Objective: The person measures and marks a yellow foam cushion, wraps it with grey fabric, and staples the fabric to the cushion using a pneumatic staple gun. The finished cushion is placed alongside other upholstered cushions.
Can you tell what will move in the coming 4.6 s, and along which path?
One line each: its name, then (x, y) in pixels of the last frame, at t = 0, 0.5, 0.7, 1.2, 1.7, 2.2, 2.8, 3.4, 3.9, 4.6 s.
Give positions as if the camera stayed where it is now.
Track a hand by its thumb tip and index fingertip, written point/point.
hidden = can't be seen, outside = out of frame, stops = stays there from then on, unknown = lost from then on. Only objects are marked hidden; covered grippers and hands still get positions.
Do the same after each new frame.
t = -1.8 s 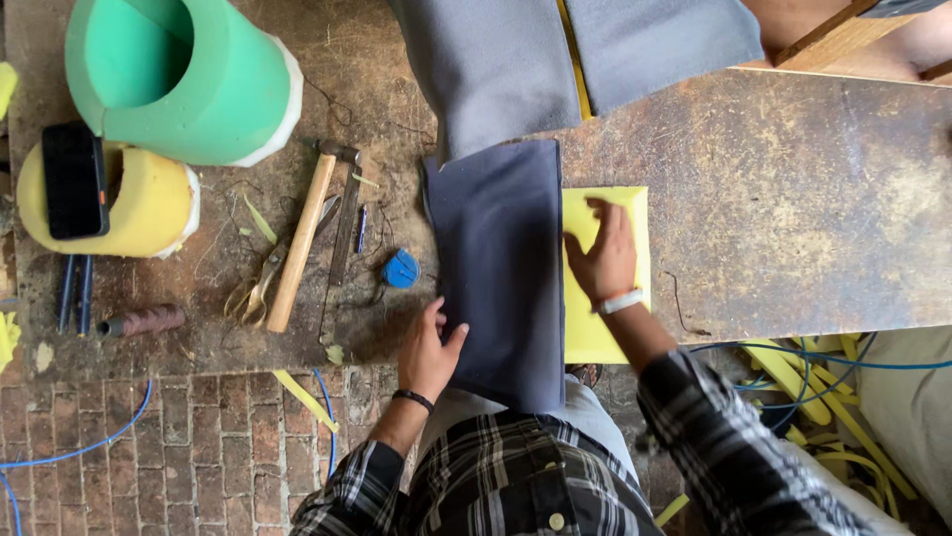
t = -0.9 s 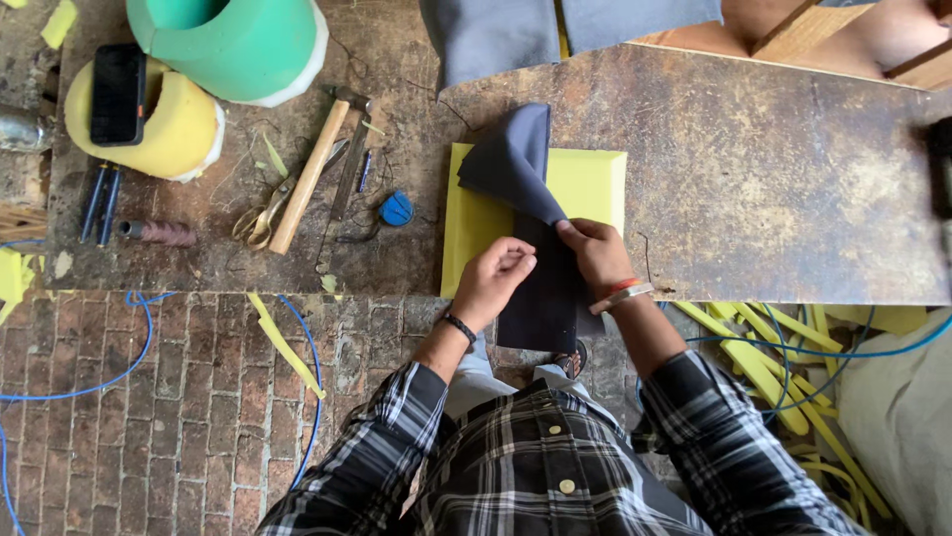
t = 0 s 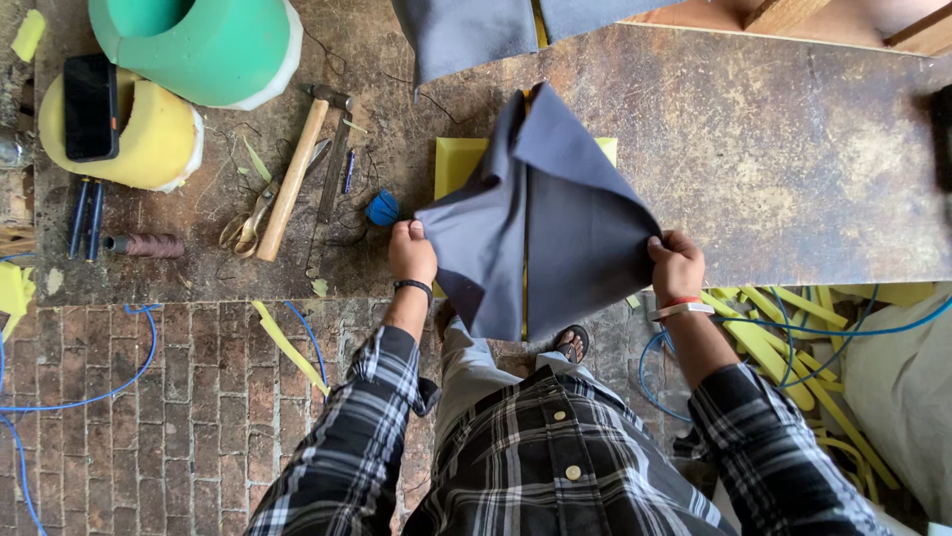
left hand: (415, 212)/(415, 216) (440, 196)/(439, 201) (466, 197)/(468, 213) (419, 210)/(412, 213) (435, 217)/(426, 226) (436, 216)/(424, 228) (423, 215)/(418, 222) (428, 222)/(416, 232) (527, 198)/(522, 157) (524, 192)/(527, 153)
right hand: (648, 230)/(644, 236) (646, 244)/(665, 223) (545, 214)/(532, 181) (526, 201)/(526, 167) (498, 171)/(515, 132) (467, 305)/(501, 248) (477, 186)/(524, 131) (473, 223)/(504, 173) (636, 178)/(644, 188) (646, 165)/(657, 165)

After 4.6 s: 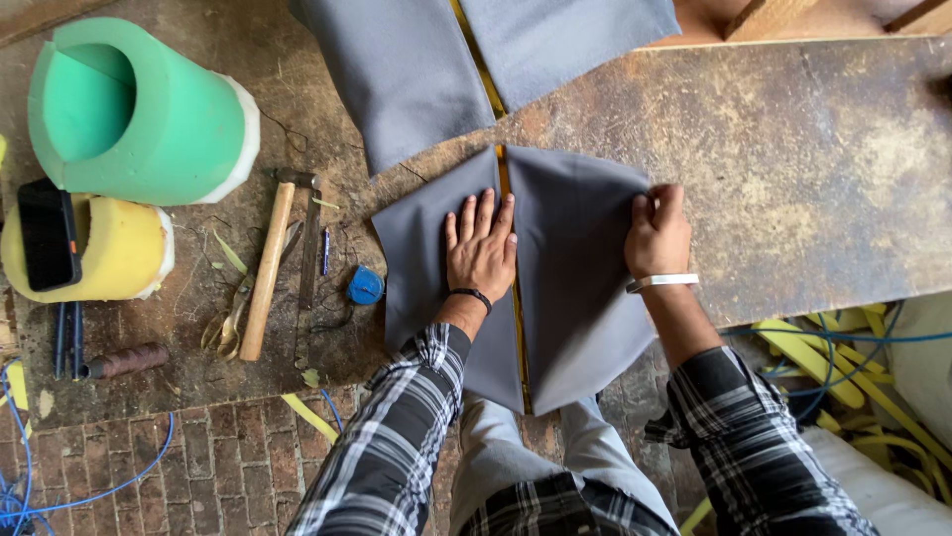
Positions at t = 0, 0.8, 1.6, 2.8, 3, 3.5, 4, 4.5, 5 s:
grey fabric with gold stripe: (518, 277) (538, 297) (522, 280) (524, 285) (527, 286) (545, 280) (563, 280) (542, 286) (558, 271)
left hand: (512, 237)/(508, 195) (566, 325)/(583, 285) (515, 338)/(495, 308) (529, 262)/(516, 213) (506, 247)/(485, 204) (446, 273)/(451, 265) (573, 153)/(572, 105) (583, 190)/(573, 101) (595, 185)/(572, 100)
right hand: (638, 193)/(651, 190) (622, 206)/(642, 204) (659, 314)/(685, 274) (549, 364)/(546, 299) (558, 330)/(590, 265) (628, 261)/(624, 243) (602, 233)/(590, 212) (597, 121)/(597, 78) outside

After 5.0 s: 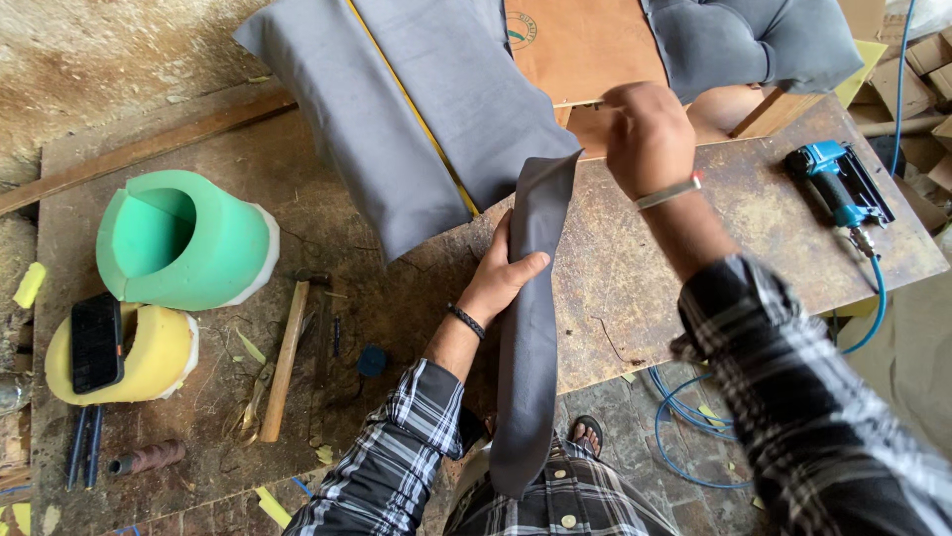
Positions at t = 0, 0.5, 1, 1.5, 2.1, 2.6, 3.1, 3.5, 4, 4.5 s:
grey fabric with gold stripe: (530, 325) (520, 321) (495, 322) (484, 317) (473, 304) (479, 310) (481, 308) (506, 296) (505, 290) (488, 275)
yellow foam cushion with board backing: hidden hidden (524, 347) (525, 330) (509, 312) (514, 314) (510, 310) (531, 302) (533, 285) (515, 305)
blue pneumatic staple gun: (837, 188) (837, 188) (837, 188) (837, 188) (756, 195) (605, 216) (594, 239) (660, 270) (660, 288) (660, 288)
left hand: (545, 258)/(522, 205) (517, 218)/(512, 187) (518, 227)/(497, 183) (513, 244)/(495, 189) (499, 236)/(475, 181) (506, 239)/(484, 176) (512, 237)/(476, 176) (524, 263)/(475, 228) (477, 311)/(474, 271) (489, 373)/(452, 315)
right hand: (608, 131)/(612, 112) (552, 167)/(535, 192) (543, 188)/(516, 198) (752, 203)/(779, 179) (727, 200)/(730, 195) (593, 241)/(585, 226) (587, 262)/(590, 247) (582, 323)/(573, 266) (513, 377)/(506, 335) (523, 366)/(510, 315)

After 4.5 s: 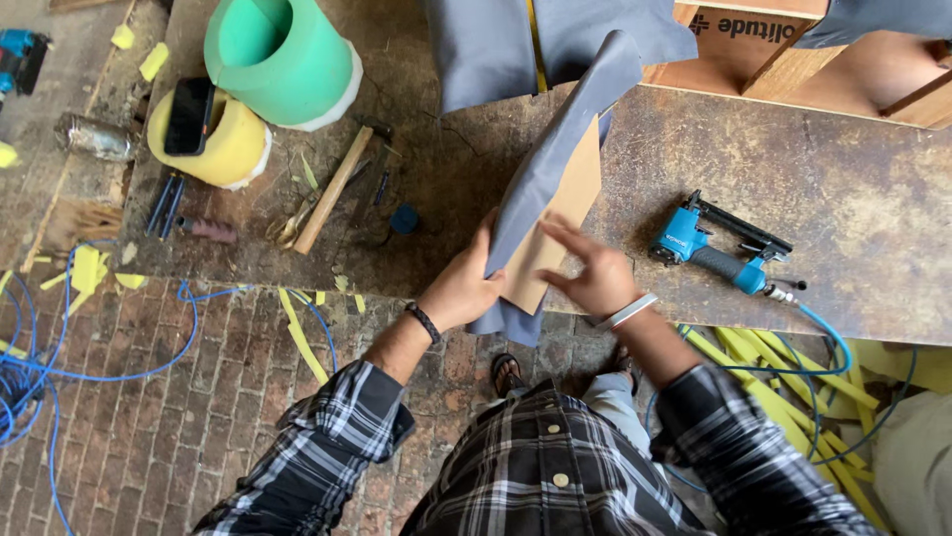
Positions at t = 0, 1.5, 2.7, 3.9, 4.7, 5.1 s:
grey fabric with gold stripe: (543, 176) (547, 198) (543, 194) (638, 273) (624, 260) (555, 279)
yellow foam cushion with board backing: (558, 216) (565, 226) (559, 228) hidden hidden (565, 239)
blue pneumatic staple gun: (718, 249) (625, 227) (627, 224) (863, 265) stops
left hand: (506, 272)/(492, 204) (560, 156)/(568, 120) (541, 221)/(560, 119) (591, 295)/(590, 262) (529, 235)/(529, 233) (483, 208)/(494, 197)
right hand: (543, 282)/(550, 227) (614, 251)/(632, 234) (600, 246)/(614, 228) (666, 238)/(671, 240) (697, 302)/(687, 282) (675, 296)/(627, 282)

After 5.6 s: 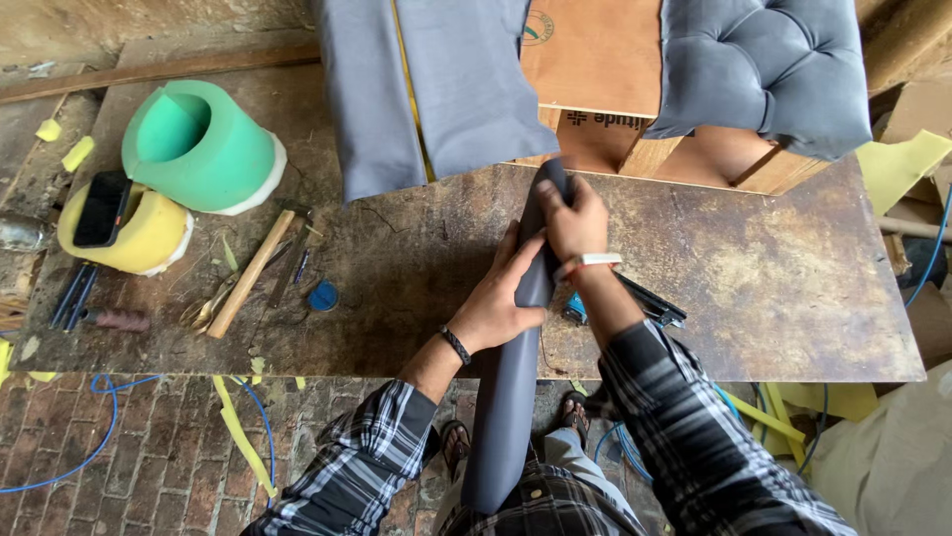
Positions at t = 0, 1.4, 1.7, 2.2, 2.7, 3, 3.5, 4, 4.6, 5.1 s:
grey fabric with gold stripe: (516, 335) (461, 324) (455, 324) (466, 320) (481, 278) (520, 263) (471, 236) (471, 226) (481, 230) (497, 228)
yellow foam cushion with board backing: hidden (501, 319) (496, 318) (501, 321) (509, 272) (506, 262) (501, 244) (498, 242) (498, 261) (511, 257)
blue pneumatic staple gun: (632, 302) (608, 300) (597, 284) (572, 229) (614, 281) (623, 298) (623, 298) (623, 298) (587, 290) (541, 300)
left hand: (543, 315)/(536, 225) (497, 246)/(485, 191) (494, 243)/(481, 186) (489, 254)/(484, 188) (505, 196)/(496, 139) (534, 248)/(506, 191) (432, 253)/(451, 239) (453, 297)/(439, 267) (465, 312)/(441, 259) (477, 316)/(451, 255)
right hand: (548, 185)/(558, 184) (575, 334)/(600, 281) (581, 301)/(596, 289) (562, 250)/(559, 235) (593, 307)/(598, 279) (549, 289)/(523, 314) (441, 326)/(437, 333) (448, 325)/(452, 333) (574, 304)/(586, 291) (538, 321)/(539, 300)

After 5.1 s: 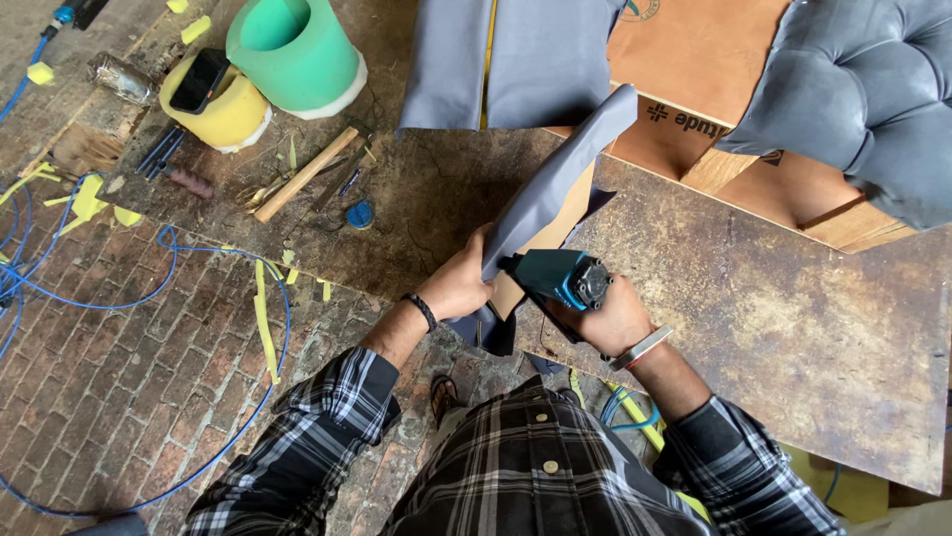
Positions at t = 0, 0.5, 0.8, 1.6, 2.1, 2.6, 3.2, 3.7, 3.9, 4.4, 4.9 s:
grey fabric with gold stripe: (543, 205) (563, 240) (596, 267) (566, 252) (527, 233) (528, 224) (533, 223) (532, 224) (535, 227) (539, 227) (573, 258)
yellow foam cushion with board backing: (547, 238) hidden hidden hidden (547, 251) (547, 246) (536, 261) (545, 255) (549, 246) (550, 247) hidden
blue pneumatic staple gun: (559, 286) (645, 317) (668, 328) (668, 328) (646, 313) (634, 285) (635, 212) (613, 244) (592, 276) (587, 292) (766, 353)
left hand: (496, 285)/(490, 219) (557, 263)/(546, 203) (590, 269)/(585, 224) (580, 239)/(576, 186) (548, 219)/(560, 148) (540, 216)/(559, 145) (539, 221)/(559, 147) (553, 209)/(562, 154) (554, 188)/(562, 158) (557, 200)/(563, 160) (595, 278)/(585, 200)
right hand: (551, 306)/(560, 288) (607, 279)/(603, 266) (659, 220)/(634, 217) (620, 209)/(597, 205) (585, 300)/(626, 285) (612, 307)/(636, 277) (613, 239)/(612, 224) (591, 271)/(595, 256) (578, 296)/(588, 277) (574, 313)/(588, 309) (714, 353)/(752, 323)

